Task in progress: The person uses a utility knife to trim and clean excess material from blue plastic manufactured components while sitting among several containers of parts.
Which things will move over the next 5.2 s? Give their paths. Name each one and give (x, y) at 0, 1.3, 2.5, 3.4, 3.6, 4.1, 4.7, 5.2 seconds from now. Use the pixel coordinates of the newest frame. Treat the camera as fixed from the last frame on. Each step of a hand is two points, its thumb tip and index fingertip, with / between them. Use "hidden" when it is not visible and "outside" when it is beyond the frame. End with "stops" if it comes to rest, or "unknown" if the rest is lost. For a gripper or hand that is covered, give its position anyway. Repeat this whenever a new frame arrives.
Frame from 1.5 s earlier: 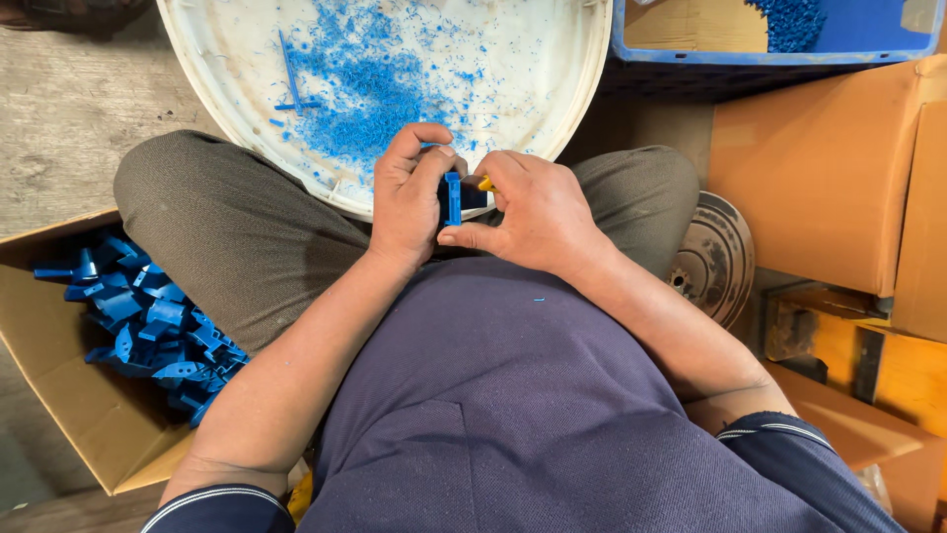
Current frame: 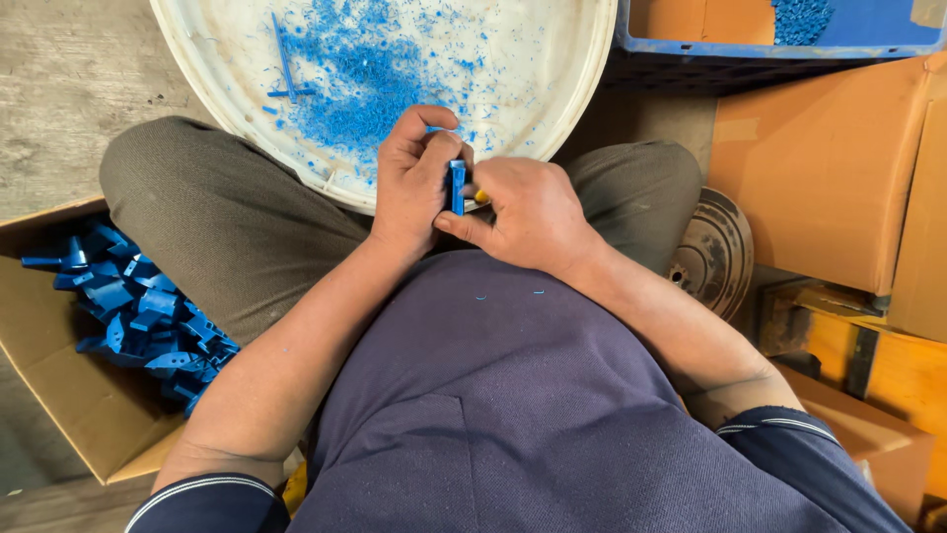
blue plastic component: (457, 187) (461, 183) (462, 175) (459, 181) (459, 182) (467, 182) (453, 153) (465, 142)
yellow utility knife: (481, 194) (489, 188) (490, 201) (497, 161) (495, 163) (500, 173) (510, 174) (504, 167)
left hand: (450, 138)/(455, 127) (460, 137)/(463, 123) (453, 128)/(454, 118) (442, 125)/(449, 150) (444, 125)/(455, 148) (457, 124)/(457, 158) (432, 126)/(444, 139) (457, 167)/(452, 162)
right hand: (439, 226)/(484, 194) (447, 224)/(490, 184) (445, 219)/(500, 206) (453, 221)/(495, 159) (450, 235)/(495, 165) (449, 231)/(497, 174) (470, 187)/(513, 186) (462, 184)/(510, 175)

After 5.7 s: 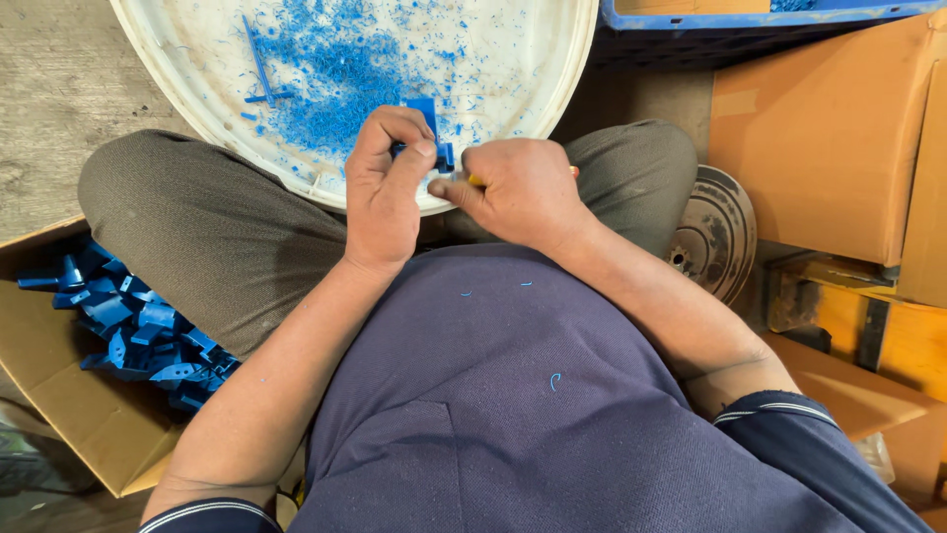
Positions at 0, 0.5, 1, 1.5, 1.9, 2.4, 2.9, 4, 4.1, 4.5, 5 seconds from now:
blue plastic component: (425, 139) (418, 174) (421, 177) (424, 176) (418, 174) (431, 171) (429, 172) (430, 166) stops
yellow utility knife: (476, 179) (467, 180) (456, 181) (445, 181) (472, 143) (471, 162) (464, 166) (463, 190) stops
left hand: (427, 147)/(419, 150) (393, 106)/(390, 149) (400, 108)/(394, 155) (401, 105)/(395, 154) (385, 108)/(404, 127) (426, 122)/(422, 150) (422, 118)/(421, 149) (416, 104)/(417, 137) stops
right hand: (434, 192)/(485, 189) (441, 185)/(442, 181) (435, 189)/(437, 183) (436, 187)/(440, 166) (476, 146)/(464, 133) (432, 221)/(466, 160) (428, 231)/(462, 164) (422, 220)/(468, 193) (423, 216)/(469, 192) stops

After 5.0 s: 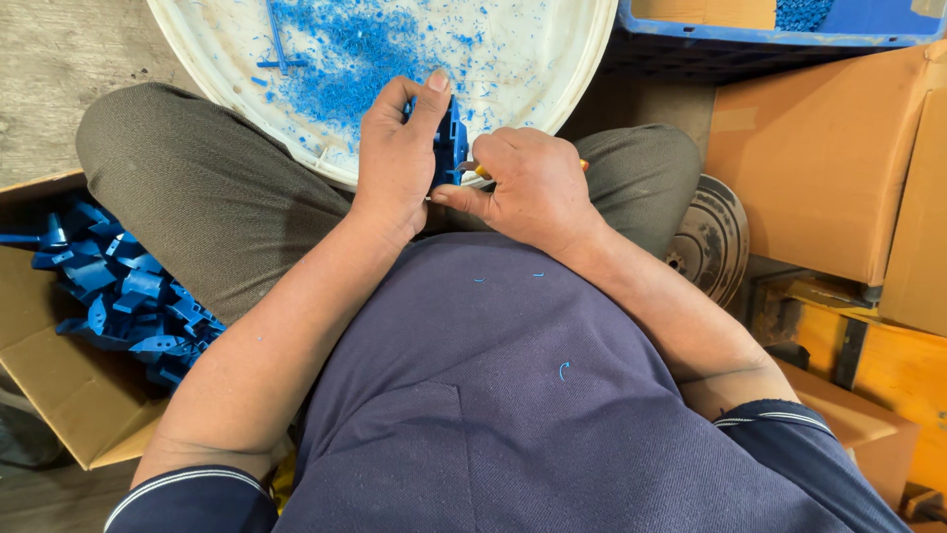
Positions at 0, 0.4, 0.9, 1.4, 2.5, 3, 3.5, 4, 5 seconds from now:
blue plastic component: (448, 145) (443, 138) (441, 124) (443, 122) (440, 152) (443, 147) stops
yellow utility knife: (481, 170) (484, 173) (493, 149) (492, 157) (472, 149) (486, 155) (483, 156) (480, 157) (505, 157)
left hand: (439, 78)/(438, 115) (412, 74)/(416, 110) (389, 77)/(408, 89) (391, 75)/(416, 92) (423, 92)/(422, 119) (416, 84)/(417, 120) (421, 88)/(424, 118) (421, 84)/(424, 120) (419, 95)/(430, 106)
right hand: (436, 201)/(489, 172) (441, 190)/(494, 180) (454, 162)/(494, 164) (453, 157)/(499, 173) (477, 156)/(488, 160) (448, 195)/(474, 153) (445, 193)/(478, 156) (446, 191)/(477, 154) (453, 186)/(491, 159)

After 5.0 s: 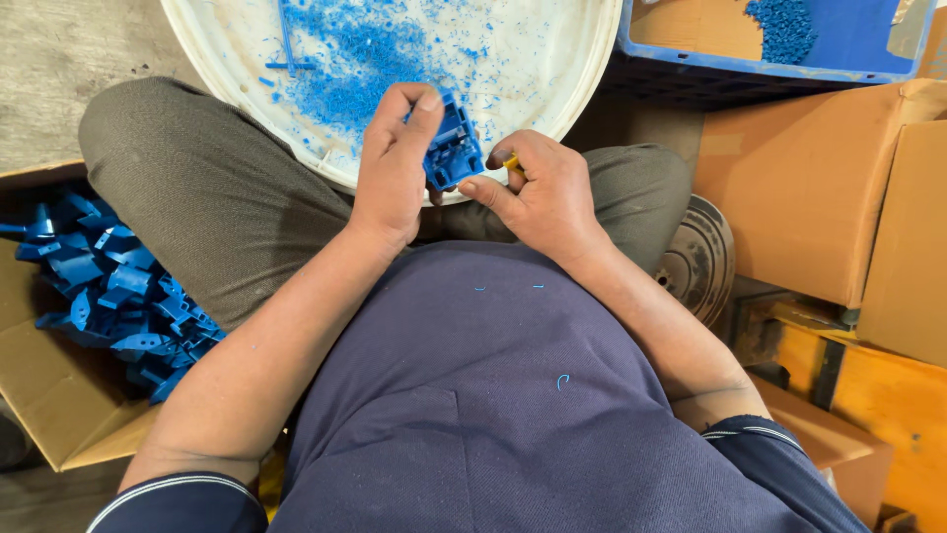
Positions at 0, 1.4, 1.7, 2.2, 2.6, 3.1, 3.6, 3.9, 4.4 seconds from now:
blue plastic component: (451, 148) (458, 149) (457, 145) (455, 155) (464, 171) (467, 180) (468, 179) (466, 177) (464, 172)
yellow utility knife: (512, 164) (495, 175) (494, 185) (507, 155) (504, 160) (500, 165) (500, 164) (498, 171) (495, 190)
left hand: (432, 99)/(441, 110) (413, 84)/(441, 103) (410, 82)/(436, 116) (454, 109)/(434, 117) (461, 115)/(454, 124) (462, 127)/(453, 129) (467, 122)/(453, 131) (465, 120)/(451, 129) (463, 113)/(448, 125)
right hand: (460, 190)/(498, 166) (456, 199)/(503, 179) (458, 196)/(503, 191) (480, 161)/(490, 173) (472, 182)/(483, 164) (455, 236)/(493, 165) (455, 231)/(496, 165) (451, 226)/(505, 183) (450, 217)/(507, 199)

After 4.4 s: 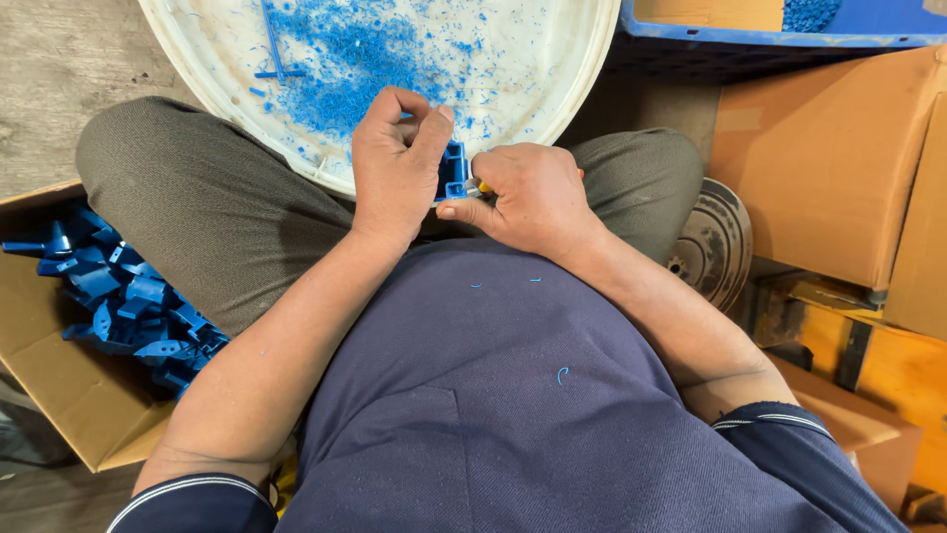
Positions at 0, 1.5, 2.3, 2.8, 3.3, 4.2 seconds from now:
blue plastic component: (451, 170) (446, 160) (438, 150) (451, 142) (441, 147) (456, 125)
yellow utility knife: (484, 187) (485, 145) (487, 140) (484, 150) (494, 148) (495, 157)
left hand: (445, 111)/(432, 124) (425, 93)/(435, 128) (397, 96)/(410, 143) (420, 98)/(429, 136) (421, 99)/(418, 126) (447, 137)/(439, 124)
right hand: (440, 217)/(497, 195) (437, 182)/(483, 145) (446, 182)/(489, 146) (442, 177)/(486, 148) (450, 176)/(484, 149) (451, 171)/(504, 171)

